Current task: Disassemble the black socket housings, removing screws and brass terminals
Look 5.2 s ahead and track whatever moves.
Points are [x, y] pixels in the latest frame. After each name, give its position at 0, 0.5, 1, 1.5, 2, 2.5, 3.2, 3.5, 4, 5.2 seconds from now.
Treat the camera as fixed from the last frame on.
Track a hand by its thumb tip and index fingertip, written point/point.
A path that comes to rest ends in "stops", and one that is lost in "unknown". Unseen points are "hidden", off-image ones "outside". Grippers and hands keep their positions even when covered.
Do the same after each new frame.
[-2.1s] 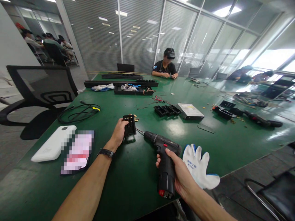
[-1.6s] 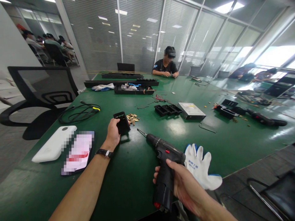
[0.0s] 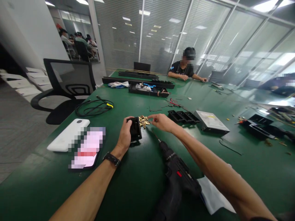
black socket housing: [135, 130] [135, 129] [138, 131] [141, 131] [141, 131] [139, 130] [137, 130] [135, 127] stops
left hand: [131, 121]/[133, 119] [132, 124]/[134, 118] [137, 126]/[138, 119] [143, 133]/[144, 122] [143, 132]/[143, 122] [141, 132]/[141, 120] [139, 131]/[139, 121] [137, 130]/[135, 119] [135, 129]/[134, 120] [137, 129]/[136, 119]
right hand: [152, 122]/[147, 119] [148, 124]/[147, 123] [148, 114]/[148, 115] [146, 118]/[145, 120] [145, 121]/[143, 124] [144, 120]/[146, 126] [145, 119]/[141, 118] [144, 125]/[140, 122] [146, 125]/[144, 126] [149, 120]/[144, 121]

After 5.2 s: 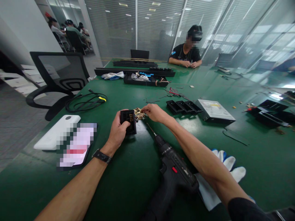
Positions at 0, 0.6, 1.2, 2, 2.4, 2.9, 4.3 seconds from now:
black socket housing: [129, 122] [130, 123] [134, 126] [135, 126] [134, 126] [130, 123] [132, 125]
left hand: [130, 124]/[129, 112] [131, 123]/[131, 113] [134, 126]/[138, 117] [135, 126]/[138, 117] [134, 126]/[137, 117] [130, 123]/[130, 115] [132, 125]/[134, 116]
right hand: [145, 112]/[140, 114] [144, 114]/[141, 114] [138, 115]/[137, 115] [137, 115]/[137, 115] [138, 111]/[139, 114] [142, 116]/[140, 115] [139, 107]/[140, 108]

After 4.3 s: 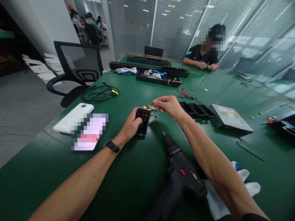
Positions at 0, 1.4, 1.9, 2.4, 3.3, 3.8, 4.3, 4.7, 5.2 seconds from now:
black cordless drill: [180, 175] [180, 175] [180, 175] [180, 175] [180, 175] [182, 173] [214, 126] [195, 128] [198, 127]
black socket housing: [143, 121] [150, 126] [149, 125] [142, 122] [138, 125] stops
left hand: [143, 121]/[145, 112] [149, 125]/[150, 119] [147, 123]/[147, 111] [140, 120]/[139, 113] [162, 167]/[153, 147] outside/[170, 175] [191, 160]/[185, 143] [155, 117]/[160, 114] [158, 108]/[161, 110]
right hand: [152, 104]/[152, 105] [150, 112]/[151, 117] [148, 109]/[152, 117] [153, 102]/[151, 104] unknown

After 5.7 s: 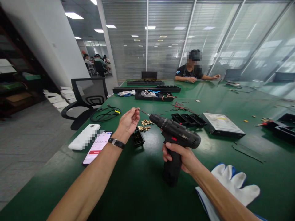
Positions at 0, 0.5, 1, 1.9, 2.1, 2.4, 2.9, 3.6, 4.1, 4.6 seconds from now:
black socket housing: [138, 137] [138, 137] [138, 137] [138, 137] [138, 137] [138, 137] [138, 137] [138, 137] [138, 137] [132, 130]
small brass screw: [138, 109] [137, 110] [136, 111] [138, 113] [138, 112] [136, 110] [137, 111] [137, 110] [135, 108] [133, 111]
left hand: [135, 109]/[135, 109] [134, 110]/[135, 109] [132, 109]/[132, 108] [138, 112]/[137, 110] [137, 110]/[137, 109] [133, 109]/[133, 108] [133, 110]/[134, 109] [134, 108]/[134, 108] [139, 133]/[126, 117] [137, 140]/[128, 117]
right hand: [167, 144]/[166, 154] [165, 147]/[165, 156] [167, 147]/[167, 158] [170, 147]/[163, 142] [169, 148]/[162, 142] [168, 147]/[168, 157] stops

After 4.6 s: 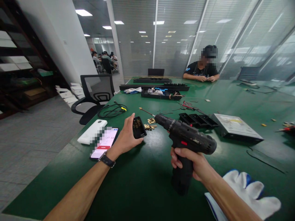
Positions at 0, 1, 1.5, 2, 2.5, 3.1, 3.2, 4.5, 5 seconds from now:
black cordless drill: [185, 145] [178, 153] [177, 155] [175, 159] [175, 160] [175, 161] [175, 160] [169, 170] [168, 169]
black socket housing: [139, 128] [131, 121] [133, 122] [135, 124] [137, 124] [138, 125] [139, 125] [141, 131] [142, 132]
small brass screw: [141, 109] [129, 120] [132, 120] [133, 121] hidden hidden hidden hidden hidden
left hand: [143, 138]/[135, 114] [133, 131]/[128, 108] [134, 132]/[132, 109] [135, 133]/[135, 110] [136, 133]/[137, 112] [136, 134]/[138, 114] [136, 134]/[138, 114] [137, 141]/[142, 121] [137, 142]/[143, 122]
right hand: [175, 151]/[175, 159] [166, 165]/[169, 172] [167, 166]/[168, 171] [168, 170]/[168, 168] [170, 173]/[168, 163] [173, 171]/[165, 163] [174, 171]/[166, 166] [175, 181]/[176, 175] [175, 181]/[176, 175]

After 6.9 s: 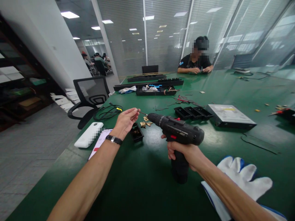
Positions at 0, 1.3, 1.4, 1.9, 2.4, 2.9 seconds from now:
small brass screw: [139, 110] [135, 110] [135, 109] [134, 109] [134, 102] [130, 109]
left hand: [137, 111]/[137, 110] [135, 111]/[132, 110] [135, 110]/[132, 110] [134, 110]/[131, 110] [133, 114]/[126, 109] [142, 140]/[132, 117]
right hand: [168, 146]/[161, 137] [169, 144]/[162, 137] [170, 143]/[163, 138] [164, 151]/[157, 139] [167, 146]/[160, 136] [166, 148]/[158, 139]

